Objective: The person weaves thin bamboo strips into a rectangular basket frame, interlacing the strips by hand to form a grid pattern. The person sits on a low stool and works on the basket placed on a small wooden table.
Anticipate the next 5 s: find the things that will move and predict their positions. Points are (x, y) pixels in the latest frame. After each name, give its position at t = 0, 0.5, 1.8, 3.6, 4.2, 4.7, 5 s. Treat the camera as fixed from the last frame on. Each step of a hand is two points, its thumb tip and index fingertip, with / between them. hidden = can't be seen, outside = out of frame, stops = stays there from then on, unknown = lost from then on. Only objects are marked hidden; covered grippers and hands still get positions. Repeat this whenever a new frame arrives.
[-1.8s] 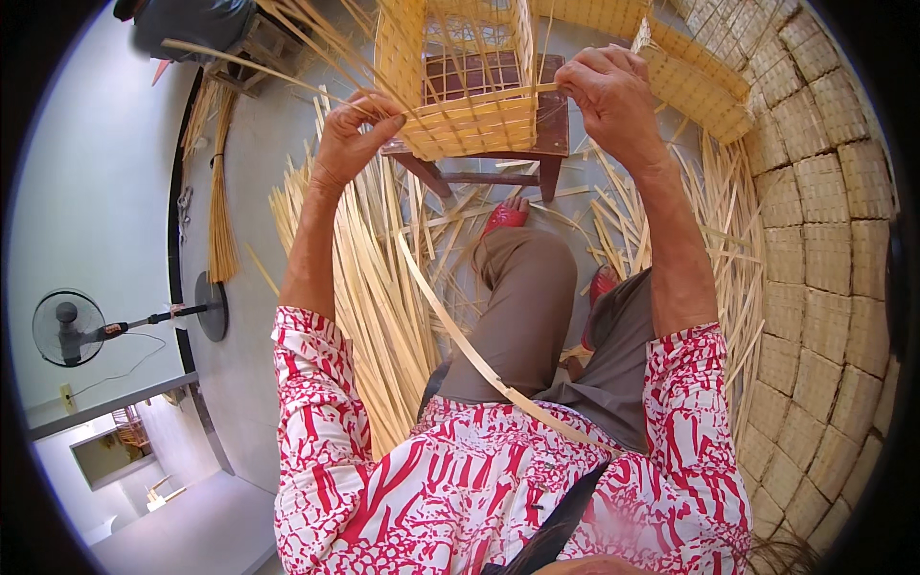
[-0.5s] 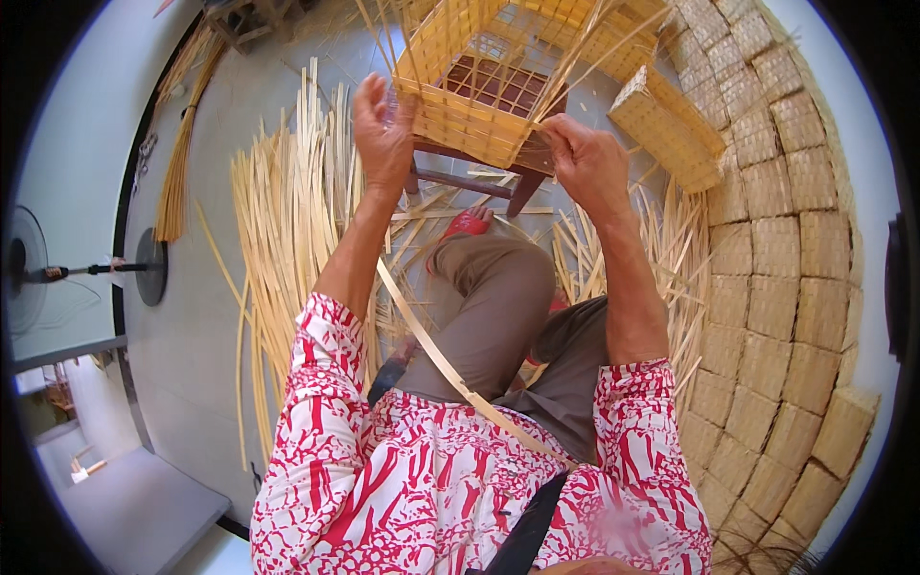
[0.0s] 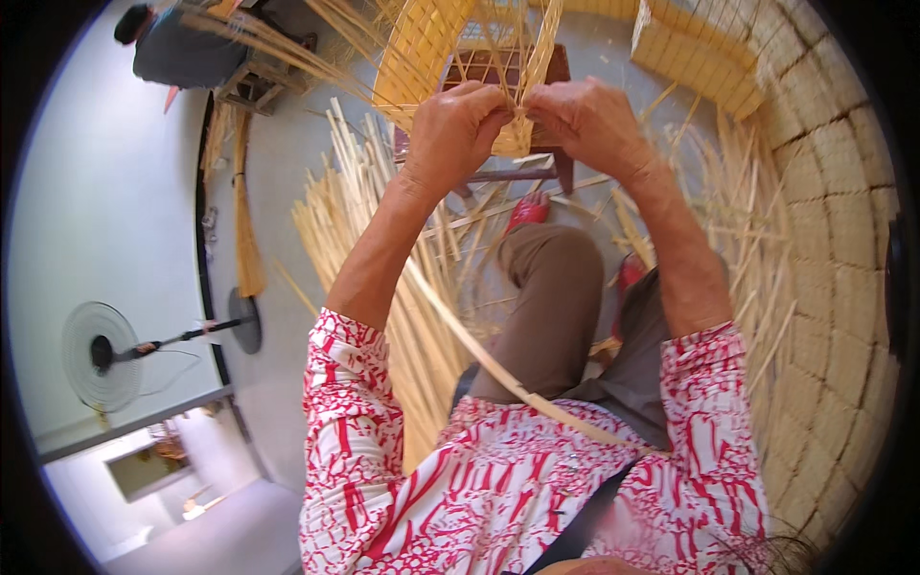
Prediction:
rectangular woven bamboo basket: (467, 72) (468, 85) (496, 49) (514, 42) (529, 47) (485, 68) (492, 66)
thin bamboo weaving strip: (388, 101) (310, 62) (339, 95) (402, 74) (508, 89) hidden hidden
left hand: (503, 113)/(505, 103) (494, 144)/(500, 138) (454, 117)/(452, 110) (487, 104)/(484, 100) (488, 108)/(487, 105) (341, 153)/(329, 146) (473, 243)/(473, 232)
right hand: (532, 112)/(535, 107) (520, 134)/(557, 119) (540, 105)/(542, 100) (537, 67)/(542, 66) (557, 39)/(579, 46) (566, 101)/(564, 102) (588, 165)/(585, 167)

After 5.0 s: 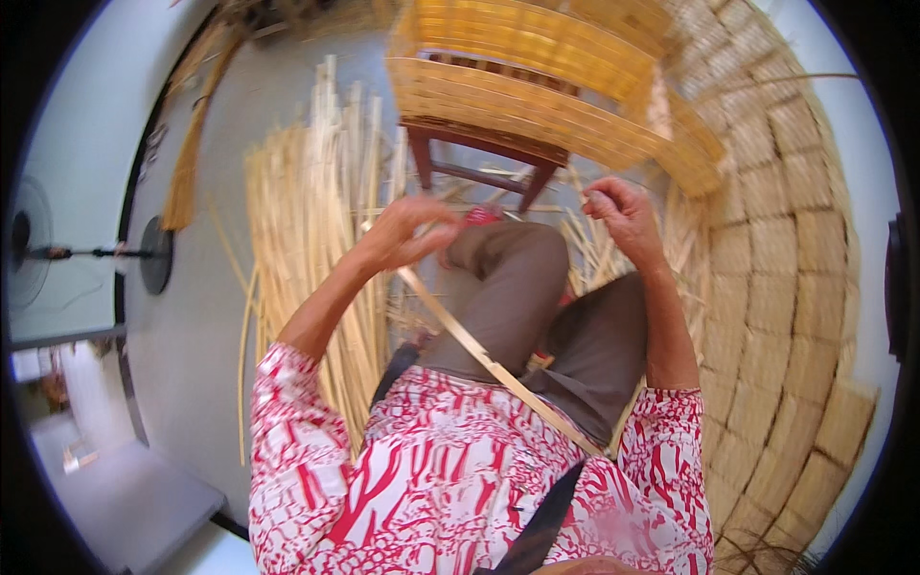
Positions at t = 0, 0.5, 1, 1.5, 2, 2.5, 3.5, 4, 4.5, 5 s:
pale cracked bamboo strip: (492, 367) (472, 344) (455, 257) (579, 176) hidden hidden hidden hidden hidden hidden
golden bamboo strip: hidden hidden hidden hidden hidden (278, 343) (285, 300) (277, 215) (681, 286) (682, 351)
left hand: (454, 232)/(455, 221) (442, 293)/(436, 292) (420, 236)/(408, 242) (377, 247)/(368, 231) (302, 350)/(293, 346) (290, 357)/(279, 360) (290, 310)/(286, 305) (278, 254)/(280, 246) (574, 309)/(584, 301) (561, 336)/(564, 327)
right hand: (592, 195)/(586, 196) (547, 308)/(540, 325) (556, 332)/(551, 326) (703, 238)/(704, 248) (715, 285)/(713, 269) (722, 278)/(723, 275) (715, 298)/(717, 294) (710, 282)/(709, 268) (687, 266)/(709, 221) (651, 353)/(667, 350)

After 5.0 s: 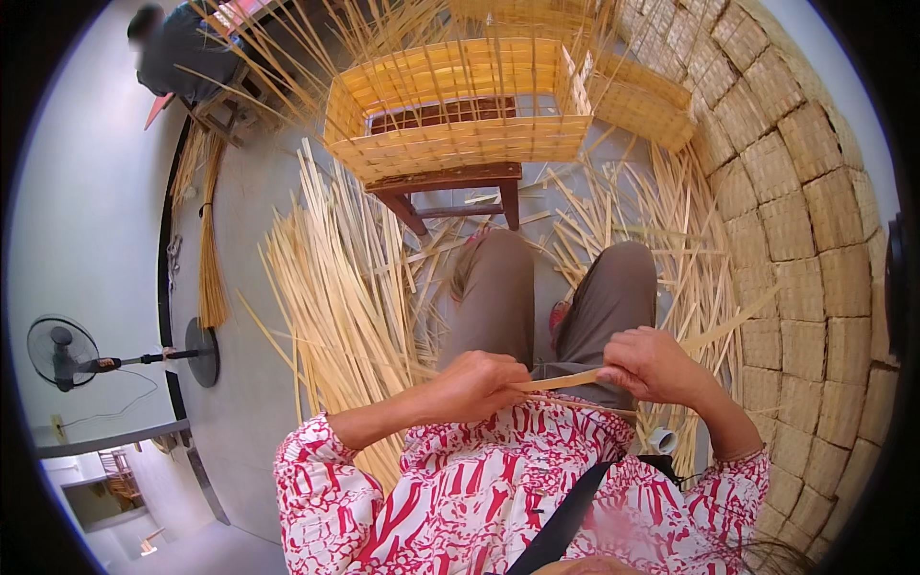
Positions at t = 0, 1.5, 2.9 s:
golden bamboo strip: (632, 365) (644, 240) (692, 200)
left hand: (522, 392)/(523, 384) (476, 92)/(442, 52) (570, 92)/(583, 86)
right hand: (602, 378)/(621, 367) (676, 264)/(673, 274) (714, 246)/(703, 238)

